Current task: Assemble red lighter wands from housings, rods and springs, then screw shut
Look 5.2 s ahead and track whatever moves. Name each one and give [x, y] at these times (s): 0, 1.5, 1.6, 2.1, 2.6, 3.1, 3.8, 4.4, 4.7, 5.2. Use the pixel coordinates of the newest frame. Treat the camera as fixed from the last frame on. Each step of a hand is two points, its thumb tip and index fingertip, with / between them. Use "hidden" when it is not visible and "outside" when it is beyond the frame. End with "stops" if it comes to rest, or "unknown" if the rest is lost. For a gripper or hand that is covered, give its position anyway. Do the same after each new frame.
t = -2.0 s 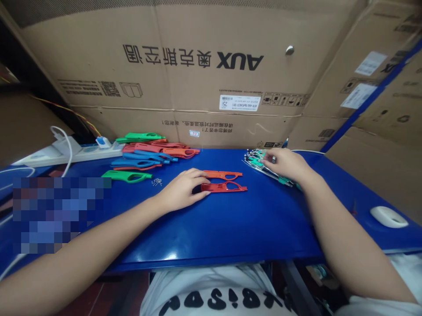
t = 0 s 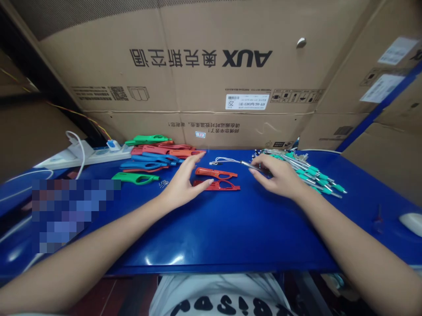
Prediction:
red lighter housing half (open side up): [217, 185] [221, 185] [221, 186] [221, 187] [220, 188] [218, 195] stops
metal rod with green tip and wires: [251, 166] [244, 186] [244, 186] [244, 187] [243, 187] [237, 194] stops
left hand: [211, 180]/[206, 154] [212, 183]/[218, 181] [212, 183]/[218, 181] [213, 184]/[217, 182] [213, 184]/[217, 182] [216, 190]/[220, 189] [217, 189]/[220, 189] [217, 189]/[220, 188] [218, 188]/[220, 188] [213, 188]/[218, 189]
right hand: [252, 171]/[251, 169] [246, 186]/[245, 188] [247, 187]/[245, 188] [246, 188]/[246, 188] [247, 189]/[246, 189] [232, 198]/[231, 195] [231, 199]/[228, 196] [230, 200]/[225, 196] [229, 200]/[227, 197] [228, 193]/[229, 194]

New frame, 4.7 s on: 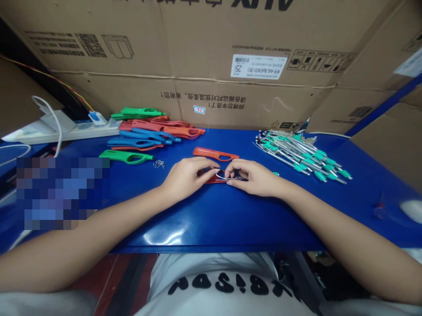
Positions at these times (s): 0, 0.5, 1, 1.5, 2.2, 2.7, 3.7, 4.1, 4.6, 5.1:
left hand: [217, 170]/[220, 170] [212, 170]/[218, 171] [211, 174]/[213, 175] [213, 174]/[215, 175] [211, 182]/[210, 178] [206, 185]/[217, 177] [215, 187]/[221, 183] [215, 183]/[219, 183] stops
right hand: [229, 183]/[226, 180] [228, 175]/[229, 176] [229, 178]/[232, 179] [229, 178]/[233, 179] [229, 178]/[232, 179] [230, 178]/[233, 180] [234, 186]/[233, 185] [231, 183]/[231, 180] stops

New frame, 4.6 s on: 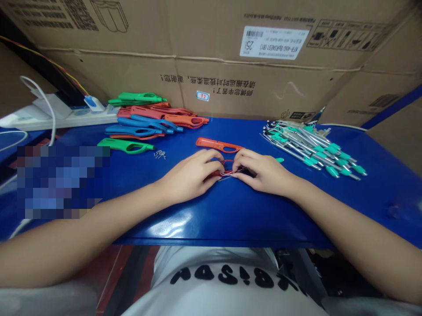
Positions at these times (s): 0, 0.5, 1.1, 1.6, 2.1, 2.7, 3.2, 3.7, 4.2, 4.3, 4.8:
right hand: [235, 176]/[236, 174] [234, 174]/[236, 173] [239, 171]/[235, 174] [241, 173]/[236, 174] [244, 174]/[237, 175] [243, 177]/[238, 179] [242, 177]/[236, 178] [240, 176]/[234, 176] stops

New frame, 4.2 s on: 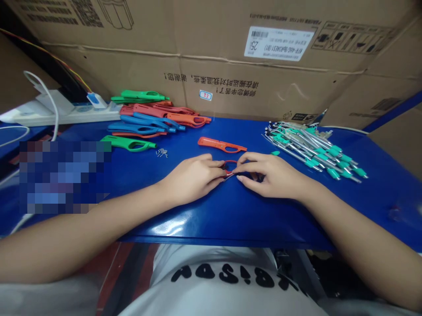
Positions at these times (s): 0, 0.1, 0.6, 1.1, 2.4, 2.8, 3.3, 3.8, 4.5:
metal rod with green tip and wires: [244, 173] [244, 172] [244, 173] [252, 167] [263, 168] stops
left hand: [225, 180]/[227, 177] [225, 179]/[227, 177] [225, 179]/[227, 177] [223, 175]/[229, 172] [222, 172]/[226, 169] [221, 173]/[220, 173] [222, 182]/[223, 183] [222, 175]/[211, 176] [221, 175]/[224, 169]
right hand: [241, 179]/[234, 177] [242, 177]/[234, 175] [240, 179]/[233, 176] [244, 168]/[236, 167] [254, 153]/[262, 154] [263, 154]/[255, 154] [259, 155]/[259, 158] [265, 151]/[264, 150] [259, 155]/[261, 149]

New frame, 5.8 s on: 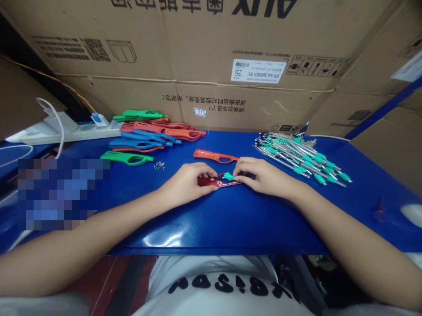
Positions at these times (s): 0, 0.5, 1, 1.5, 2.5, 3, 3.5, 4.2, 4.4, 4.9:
left hand: [216, 187]/[217, 179] [219, 188]/[218, 181] [219, 189]/[220, 182] [218, 189]/[220, 181] [217, 189]/[229, 176] [217, 190]/[226, 181] [212, 189]/[216, 183] [215, 185]/[222, 180] [214, 187]/[222, 179] [227, 185]/[229, 162]
right hand: [237, 179]/[235, 181] [231, 181]/[231, 185] [232, 183]/[232, 186] [233, 183]/[234, 186] [232, 185]/[231, 185] [229, 184]/[232, 184] [282, 146]/[283, 144] [276, 149]/[279, 145] [278, 147]/[281, 144] [228, 178]/[226, 174]

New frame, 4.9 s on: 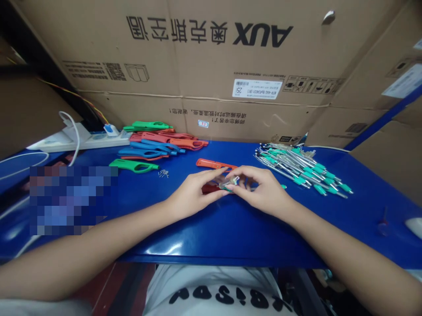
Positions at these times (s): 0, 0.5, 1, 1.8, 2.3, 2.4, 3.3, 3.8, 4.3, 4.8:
small clear gas tank with valve: [229, 181] [211, 171] [212, 172] [220, 181] [220, 183] [220, 183] [221, 178] [221, 180] [222, 183] [222, 185]
left hand: [228, 194]/[230, 171] [217, 174]/[215, 177] [219, 173]/[218, 180] [225, 185]/[225, 182] [224, 187]/[224, 183] [224, 188]/[224, 183] [224, 183]/[224, 181] [224, 185]/[224, 181] [226, 187]/[226, 183] [225, 190]/[227, 186]
right hand: [228, 186]/[226, 182] [231, 199]/[227, 194] [232, 179]/[236, 179] [232, 185]/[227, 184] [232, 186]/[231, 175] [232, 186]/[231, 177] [235, 182]/[236, 180] [233, 181]/[234, 182] [232, 182]/[232, 184] [232, 184]/[232, 186]

